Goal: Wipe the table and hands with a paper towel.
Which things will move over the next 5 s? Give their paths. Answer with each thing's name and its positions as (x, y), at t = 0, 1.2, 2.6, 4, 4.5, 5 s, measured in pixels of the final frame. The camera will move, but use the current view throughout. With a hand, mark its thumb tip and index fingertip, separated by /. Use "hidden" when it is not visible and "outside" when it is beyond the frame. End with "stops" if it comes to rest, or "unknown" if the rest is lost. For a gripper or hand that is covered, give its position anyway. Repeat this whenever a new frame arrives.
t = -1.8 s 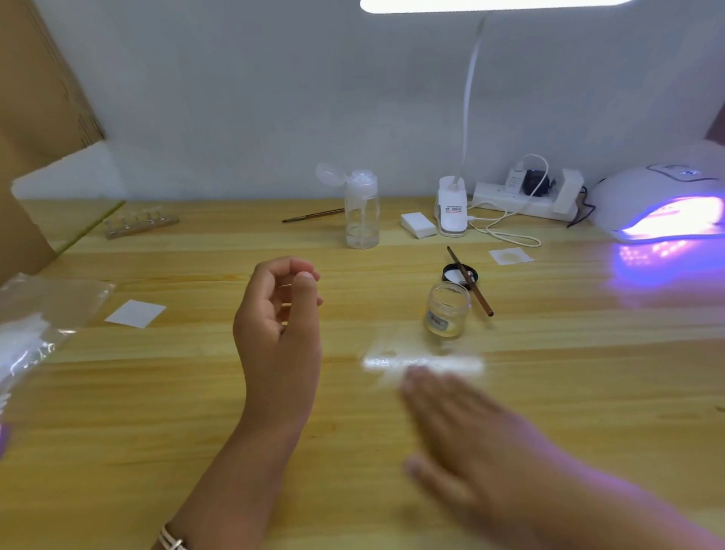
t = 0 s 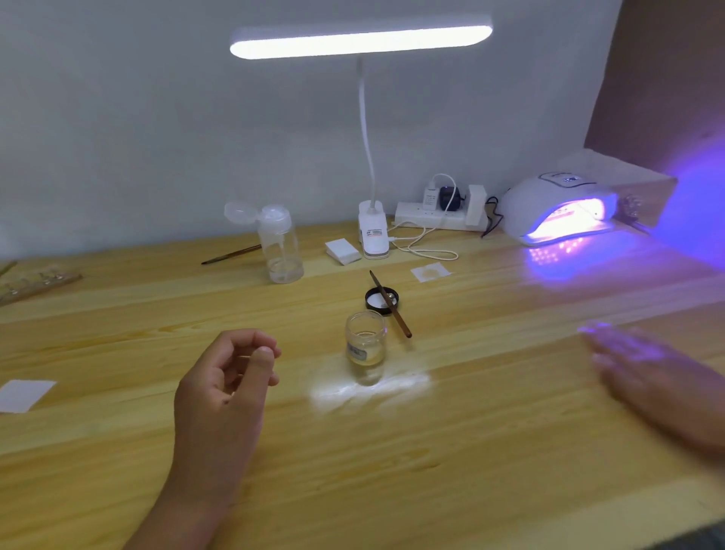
white paper wipe: hidden hidden (346, 392) (333, 392) (330, 373) (331, 372)
left hand: (268, 348)/(277, 347) (202, 348)/(197, 330) (331, 390)/(356, 358) (335, 384)/(334, 342) (300, 358)/(310, 382) (320, 372)/(320, 375)
right hand: outside (273, 477)/(270, 466) (332, 396)/(322, 385) (334, 384)/(312, 363) (344, 349)/(327, 359) (335, 362)/(342, 406)

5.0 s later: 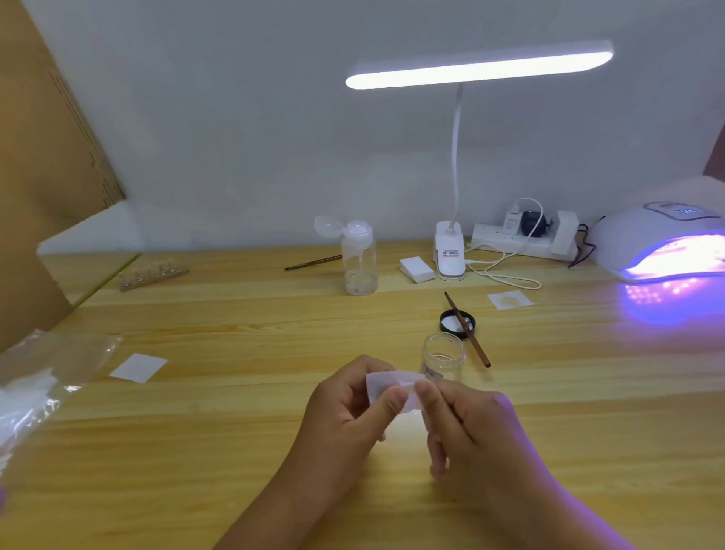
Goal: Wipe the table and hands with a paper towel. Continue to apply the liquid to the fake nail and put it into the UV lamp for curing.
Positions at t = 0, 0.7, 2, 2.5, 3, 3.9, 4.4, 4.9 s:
white paper wipe: (393, 388) (396, 389) hidden hidden (520, 325) stops
brown nail brush: (467, 329) (467, 329) (467, 329) (467, 329) (467, 329) (465, 334) (532, 282) (510, 314)
cardboard strip with nail stands: (154, 277) (154, 277) (154, 277) hidden hidden (451, 415) (465, 415) (461, 412)
fake nail on metal stand: hidden hidden hidden hidden hidden (406, 408) (421, 402) (419, 402)
left hand: (405, 390)/(404, 393) (411, 398)/(395, 382) unknown
right hand: (422, 383)/(424, 429) (407, 389)/(391, 395) unknown

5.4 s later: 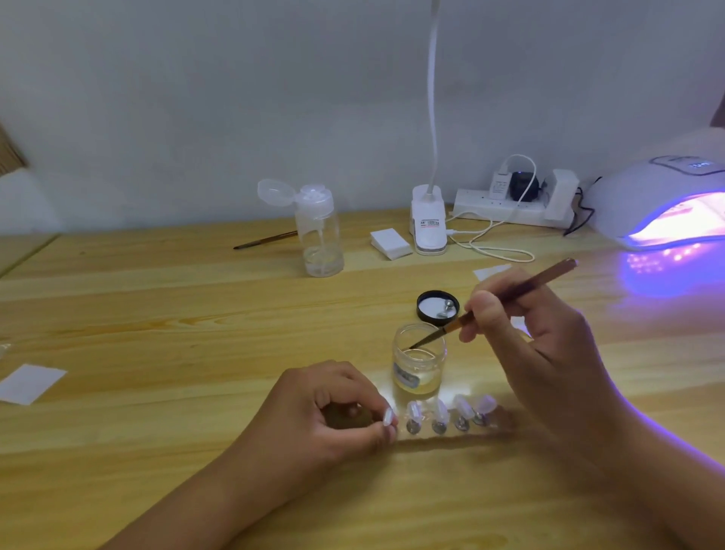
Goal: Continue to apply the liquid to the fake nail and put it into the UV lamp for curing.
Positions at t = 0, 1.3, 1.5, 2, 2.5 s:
brown nail brush: (491, 305) (483, 317) (486, 316) (537, 312) (561, 310)
right hand: (476, 298)/(468, 312) (460, 316)/(453, 326) (465, 311)/(458, 324) (507, 304)/(490, 321) (526, 302)/(511, 317)

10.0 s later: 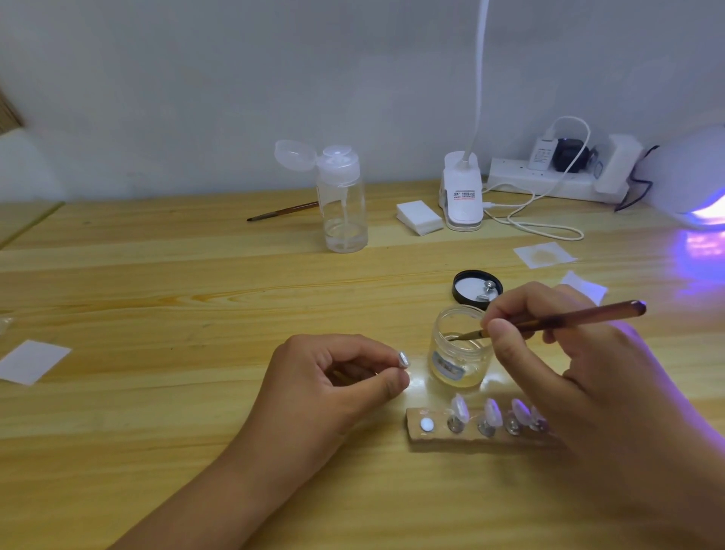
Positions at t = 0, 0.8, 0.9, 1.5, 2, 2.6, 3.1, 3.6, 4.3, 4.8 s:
brown nail brush: (548, 322) (609, 328) (611, 331) (551, 400) (546, 402) (550, 402) (547, 407) (548, 398) stops
right hand: (493, 331)/(487, 341) (575, 310)/(552, 334) (584, 314)/(557, 338) (496, 368)/(461, 366) (486, 370)/(450, 369) (506, 380)/(466, 382) (484, 375)/(453, 375) (488, 365)/(454, 363) (478, 369)/(450, 362) (484, 368)/(452, 361)

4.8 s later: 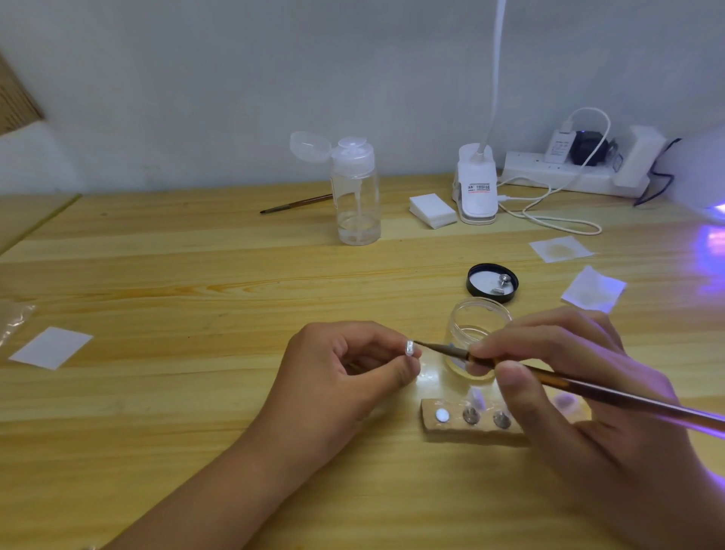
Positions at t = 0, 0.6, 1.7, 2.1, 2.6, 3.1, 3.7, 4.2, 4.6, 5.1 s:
brown nail brush: (572, 386) (597, 360) (685, 259) (683, 270) (650, 277) (642, 277) (673, 296) (651, 290) (651, 286) (678, 281)
fake nail on metal stand: (409, 348) (419, 346) (443, 405) stops
fake nail on metal stand: (473, 406) (473, 406) (473, 406) (473, 406) (473, 406) (476, 401) (430, 356) (414, 329) (433, 338) (437, 342)
left hand: (422, 363)/(422, 360) (437, 368)/(433, 357) (388, 413)/(397, 400) (397, 400)/(394, 388) (477, 404)/(459, 349) (505, 422)/(484, 405) (462, 366)/(448, 358) (437, 346)/(433, 325) (451, 363)/(444, 344) (454, 364)/(451, 342)
right hand: (504, 359)/(470, 351) (563, 334)/(520, 328) (654, 234)/(612, 242) (636, 246)/(594, 253) (603, 254)/(564, 260) (599, 257)/(568, 266) (619, 267)/(583, 278) (600, 265)/(567, 281) (601, 261)/(571, 282) (622, 263)/(579, 272)

